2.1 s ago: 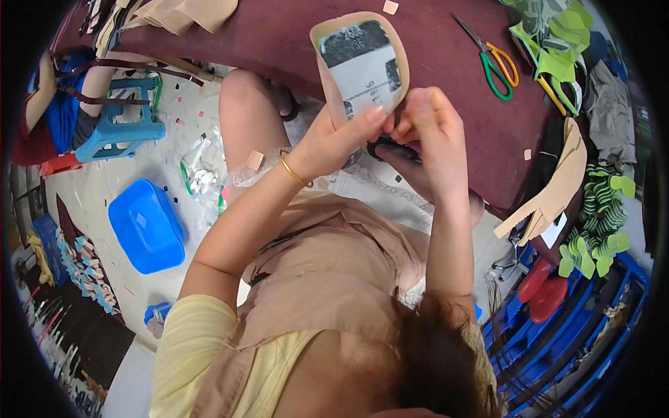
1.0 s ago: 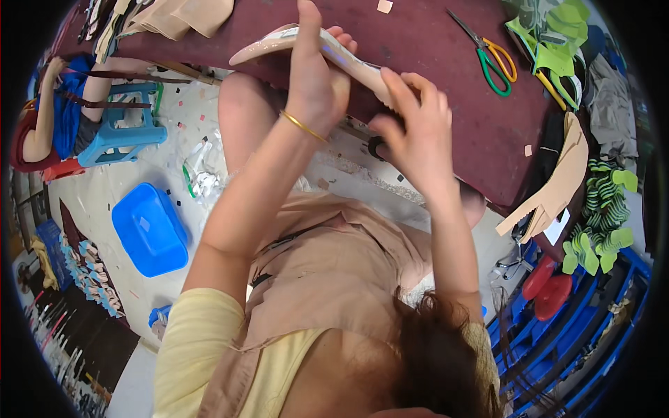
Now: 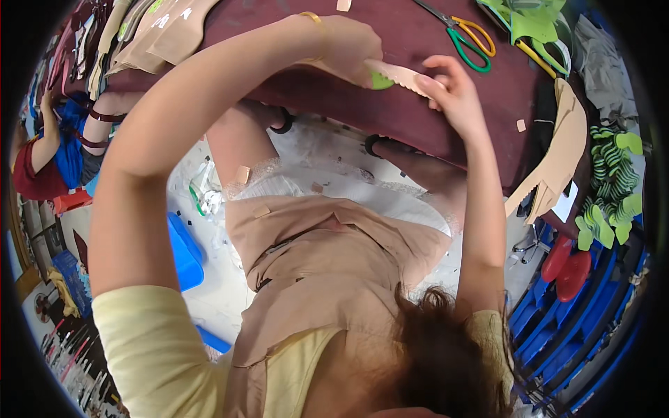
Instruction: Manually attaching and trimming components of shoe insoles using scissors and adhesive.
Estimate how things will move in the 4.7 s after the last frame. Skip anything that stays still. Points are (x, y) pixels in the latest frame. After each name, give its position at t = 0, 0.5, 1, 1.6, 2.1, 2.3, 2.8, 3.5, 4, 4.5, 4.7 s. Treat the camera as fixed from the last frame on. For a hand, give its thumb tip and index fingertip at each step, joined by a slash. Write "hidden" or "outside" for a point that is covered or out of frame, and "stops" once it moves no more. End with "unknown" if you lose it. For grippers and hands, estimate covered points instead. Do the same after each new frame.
glossy beige covered insole: (340, 67) (326, 151) (329, 157) (293, 186) (320, 170) (321, 153) (312, 160) (319, 156) (330, 159) (325, 161) (326, 154)
green and yellow handled scissors: (458, 31) (458, 31) (458, 31) (393, 135) (427, 30) (434, 22) stops
small beige offcut: hidden hidden hidden (342, 77) (301, 28) stops
left hand: (367, 90)/(357, 71) (358, 116)/(352, 110) (358, 104)/(357, 99) (314, 70)/(327, 85) (315, 69)/(334, 78) (320, 69)/(343, 72) (304, 78)/(340, 70) (316, 76)/(352, 77) (340, 111)/(339, 91) (325, 99)/(331, 89) (326, 94)/(335, 87)
right hand: (422, 82)/(428, 71) (383, 125)/(385, 128) (365, 117)/(367, 117) (384, 162)/(396, 88) (412, 63)/(421, 33) (350, 102)/(334, 89) (347, 111)/(334, 93) (345, 94)/(355, 115) (352, 99)/(354, 114) (330, 139)/(335, 96) (341, 113)/(342, 93)

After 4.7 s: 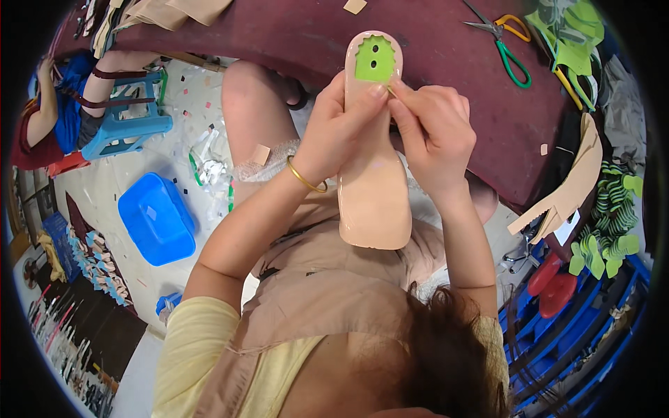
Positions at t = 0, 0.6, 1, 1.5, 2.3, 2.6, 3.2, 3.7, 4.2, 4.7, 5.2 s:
glossy beige covered insole: (373, 152) (389, 160) (378, 158) (339, 45) (355, 43) (342, 46) outside outside stops
green and yellow handled scissors: (503, 38) (503, 38) (503, 38) (503, 31) (476, 36) (383, 2) (480, 29) stops
beige insole cover with serrated tail: hidden hidden hidden hidden hidden hidden hidden (571, 176) (473, 166) (469, 155) (454, 96)
beige leather cutout: hidden hidden hidden hidden hidden hidden hidden hidden (488, 170) (490, 152) (508, 157)
left hand: (380, 84)/(385, 76) (414, 128)/(431, 143) (397, 103)/(413, 147) (423, 72)/(415, 16) (320, 25)/outside (311, 26)/outside outside (426, 31)/(432, 12) (511, 142)/(505, 133) (484, 133)/(486, 130) (421, 63)/(424, 66)
right hand: (391, 108)/(397, 86) (406, 101)/(399, 98) (411, 98)/(397, 92) (501, 44)/(517, 43) (502, 31)/(465, 37) outside/(373, 1) (545, 71)/(560, 72) (572, 166)/(575, 171) (480, 181)/(489, 182) (484, 156)/(498, 159) (534, 192)/(533, 188)

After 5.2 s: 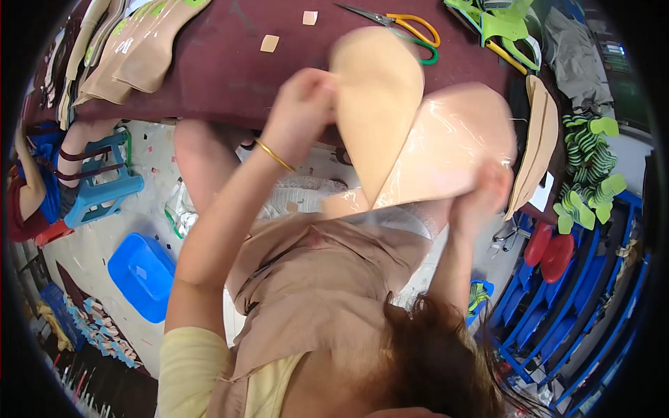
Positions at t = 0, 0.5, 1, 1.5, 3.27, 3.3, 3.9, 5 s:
beige insole cover with serrated tail: (376, 104) (297, 68) (290, 67) (290, 67) (275, 151) (275, 151) (276, 155) (322, 106)
beige leather cutout: (450, 146) (574, 244) hidden hidden hidden hidden hidden hidden
green and white insole board: hidden hidden (487, 23) (563, 93) (324, 127) (322, 131) (333, 156) (366, 111)
small dark grey square patch: hidden hidden hidden hidden (367, 152) (367, 152) (409, 102) (409, 102)
left hand: (337, 83)/(342, 85) (250, 34)/(257, 37) (261, 31)/(255, 33) (269, 32)/(267, 36) (266, 102)/(304, 85) (264, 103)/(303, 86) (283, 85)/(320, 84) (330, 144)/(338, 140)
right hand: (485, 172)/(484, 168) (603, 254)/(602, 247) (501, 33)/(503, 20) (551, 78)/(555, 76) (383, 141)/(384, 137) (387, 137)/(390, 135) (355, 164)/(332, 125) (380, 106)/(377, 85)

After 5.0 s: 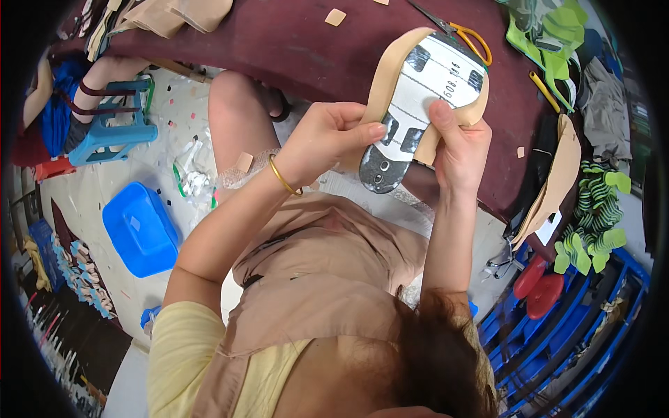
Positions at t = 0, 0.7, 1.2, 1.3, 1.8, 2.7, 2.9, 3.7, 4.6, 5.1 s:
beige insole cover with serrated tail: (383, 89) (426, 106) (355, 103) (350, 98) (318, 83) (338, 103) (334, 101) (291, 34) (362, 77) (345, 158)
green and white insole board: (423, 104) (372, 77) (392, 95) (383, 111) (337, 62) (365, 90) (372, 104) (387, 79) (384, 95) (350, 87)
left hand: (385, 126)/(386, 127) (285, 43)/(339, 65) (336, 41)/(386, 59) (366, 63)/(398, 74) (357, 63)/(366, 57) (383, 128)/(390, 98) (367, 118)/(386, 85) (378, 70)/(393, 57) (383, 104)/(372, 88) (369, 89)/(371, 86)
right hand: (439, 103)/(437, 84) (330, 120)/(350, 106) (379, 127)/(379, 110) (385, 127)/(380, 109) (381, 135)/(383, 88) (399, 102)/(393, 125) (433, 88)/(396, 107) (415, 89)/(417, 80) (443, 111)/(439, 108) (373, 97)/(374, 103)

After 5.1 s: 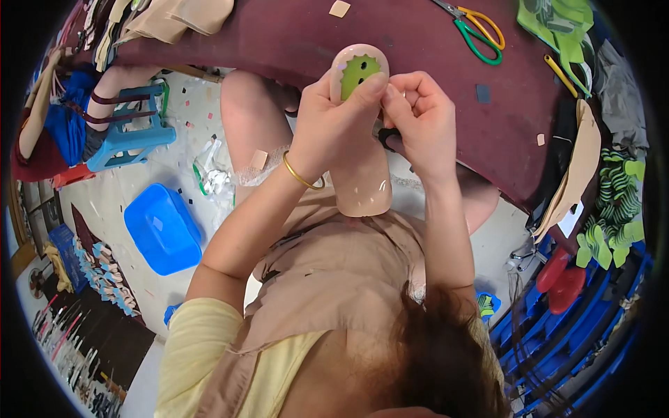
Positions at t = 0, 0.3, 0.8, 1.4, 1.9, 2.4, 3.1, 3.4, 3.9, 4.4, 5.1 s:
green and yellow handled scissors: (468, 24) (459, 15) (416, 125) (458, 8) (458, 8) (458, 8) (458, 8) (458, 8) (464, 5) (466, 32) (349, 10)
beige insole cover with serrated tail: (359, 152) (347, 153) (314, 187) (350, 150) (350, 145) (361, 155) (347, 182) (341, 178) (306, 40) (315, 50) (315, 51)
green and white insole board: (359, 78) (338, 62) (330, 46) (340, 41) (355, 62) (354, 53) (386, 144) (373, 147) (407, 42) (407, 50) (411, 35)
small beige offcut: hidden (374, 85) (368, 62) hidden hidden hidden (345, 73) stops
left hand: (378, 80)/(381, 76) (361, 64)/(369, 74) (343, 45)/(365, 68) (346, 41)/(369, 50) (356, 46)/(378, 61) (354, 65)/(370, 66) (394, 117)/(420, 132) (369, 95)/(405, 137) (409, 61)/(387, 19) (413, 59)/(390, 12) (298, 31)/(267, 1)
right hand: (383, 87)/(385, 94) (469, 39)/(465, 27) (395, 158)/(405, 75) (385, 85)/(377, 64) (376, 76)/(377, 85) (364, 116)/(380, 79) (428, 69)/(389, 78) (403, 87)/(388, 85) (458, 25)/(479, 6) (508, 33)/(470, 34) outside/(348, 7)

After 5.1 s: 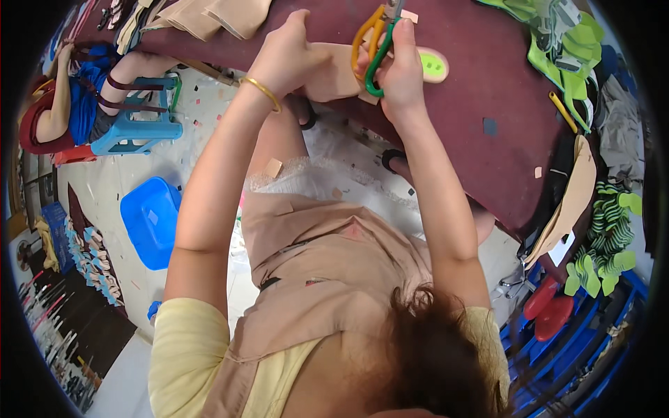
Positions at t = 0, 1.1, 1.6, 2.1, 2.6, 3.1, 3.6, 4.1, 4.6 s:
green and yellow handled scissors: (378, 37) (516, 68) stops
beige insole cover with serrated tail: (343, 71) outside (279, 10) stops
green and white insole board: (431, 66) hidden outside outside outside outside outside outside hidden
beige insole cover with serrated tail: hidden hidden (583, 175) (516, 152) (469, 143) (395, 71) (383, 61) (391, 60) (399, 58)
beige leather cutout: hidden hidden hidden (523, 166) (500, 161) (561, 324) hidden hidden hidden
green and white insole board: hidden hidden hidden hidden hidden hidden (572, 80) hidden (432, 106)
left hand: (327, 49)/(300, 13) (334, 28)/(338, 20) (385, 25)/(379, 17) (507, 175)/(510, 161) (444, 122)/(445, 122) (367, 14)/(366, 15) (360, 5)/(357, 8) (384, 10)/outside (415, 99)/(448, 130)
right hand: (415, 13)/(378, 33) (338, 177)/(331, 174) (571, 166)/(580, 173) (519, 188)/(528, 189) (499, 182)/(494, 183) (576, 343)/(585, 326) (578, 94)/(583, 105) unknown

